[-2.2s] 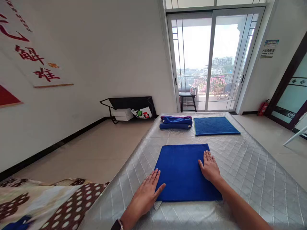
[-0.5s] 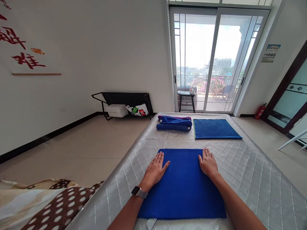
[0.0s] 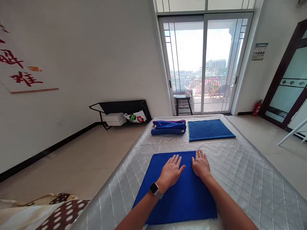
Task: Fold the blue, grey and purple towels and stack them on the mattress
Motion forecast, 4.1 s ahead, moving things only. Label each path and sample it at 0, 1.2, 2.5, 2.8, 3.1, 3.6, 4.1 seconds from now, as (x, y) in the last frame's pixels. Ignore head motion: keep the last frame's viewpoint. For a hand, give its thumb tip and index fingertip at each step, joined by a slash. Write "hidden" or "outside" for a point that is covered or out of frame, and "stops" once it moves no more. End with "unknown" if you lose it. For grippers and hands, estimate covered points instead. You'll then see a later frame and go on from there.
left hand: (184, 166)/(181, 157) (165, 158)/(160, 152) (193, 170)/(192, 159) (162, 166)/(158, 158) (163, 165)/(158, 158) (161, 165)/(157, 157) (194, 198)/(195, 178)
right hand: (193, 157)/(197, 150) (194, 157)/(198, 150) (195, 163)/(197, 154) (194, 162)/(198, 153) (195, 162)/(198, 153) (196, 172)/(199, 162) (195, 172)/(199, 161)

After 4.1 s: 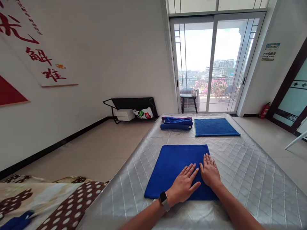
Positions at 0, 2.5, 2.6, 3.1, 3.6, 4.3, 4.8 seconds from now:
blue towel with white tag: (182, 171) (212, 151) (216, 149) (218, 103) (214, 125) stops
left hand: (199, 184)/(200, 168) (166, 140)/(171, 141) (177, 132)/(179, 134) (196, 100)/(197, 101) (200, 134)/(202, 134) (175, 157)/(176, 159) (160, 161)/(162, 163)
right hand: (200, 163)/(204, 154) (264, 142)/(253, 132) (258, 133)/(248, 128) (244, 97)/(241, 96) (235, 135)/(231, 134) (216, 133)/(213, 133) (185, 129)/(184, 127)

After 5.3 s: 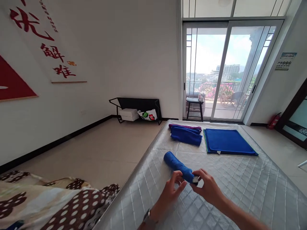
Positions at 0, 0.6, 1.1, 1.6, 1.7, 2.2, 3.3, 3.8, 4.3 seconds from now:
blue towel with white tag: (180, 167) (185, 187) (185, 188) (187, 184) (187, 183) (185, 184) (210, 229) outside outside
left hand: (184, 181)/(183, 176) (194, 206)/(196, 199) (198, 217)/(194, 207) (197, 207)/(195, 210) (196, 204)/(194, 207) (194, 206)/(195, 212) (138, 176)/(135, 176) unknown
right hand: (193, 183)/(191, 175) (199, 217)/(196, 200) (195, 220)/(196, 205) (207, 212)/(203, 212) (208, 211)/(204, 211) (199, 223)/(191, 216) (294, 218)/(276, 199) unknown

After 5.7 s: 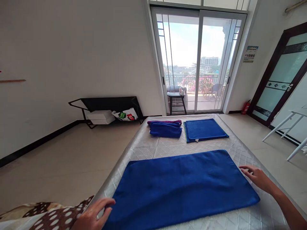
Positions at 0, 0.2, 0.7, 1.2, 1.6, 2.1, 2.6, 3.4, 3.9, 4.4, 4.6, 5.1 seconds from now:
blue towel with white tag: (182, 187) (182, 187) (184, 181) (187, 178) (187, 178) (185, 180) stops
left hand: (109, 207)/(115, 205) (132, 169)/(135, 165) (136, 166)/(136, 159) (140, 156)/(141, 157) (145, 159)/(147, 155) (145, 163)/(146, 155) (145, 163)/(146, 155) (146, 163)/(147, 155) (144, 165)/(145, 157) (145, 163)/(146, 155) stops
right hand: (240, 168)/(236, 169) (225, 150)/(225, 150) (226, 147)/(224, 147) (229, 148)/(226, 148) (230, 147)/(227, 147) (171, 166)/(171, 156) (220, 153)/(221, 149) (170, 165)/(171, 156) (221, 153)/(224, 147) (221, 152)/(220, 146) (186, 163)/(187, 154) (209, 165)/(212, 157)

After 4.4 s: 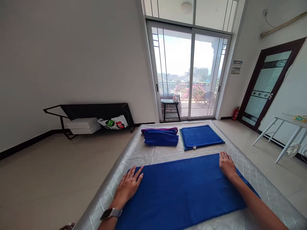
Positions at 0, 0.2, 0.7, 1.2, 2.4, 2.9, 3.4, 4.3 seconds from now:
right hand: (220, 159)/(218, 152) (186, 173)/(185, 162) (209, 173)/(211, 164) (225, 171)/(226, 162) (239, 185)/(239, 175) (185, 168)/(186, 160) (221, 157)/(224, 151) (199, 164)/(199, 157)

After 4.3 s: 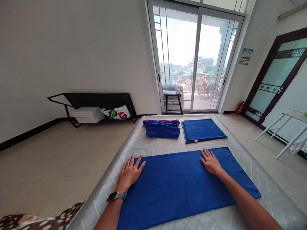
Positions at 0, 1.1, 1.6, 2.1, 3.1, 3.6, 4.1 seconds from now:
blue towel with white tag: (186, 184) (186, 184) (186, 184) (186, 184) (186, 184) (201, 168) (202, 167)
right hand: (200, 157)/(201, 150) (172, 164)/(173, 154) (205, 158)/(205, 154) unknown

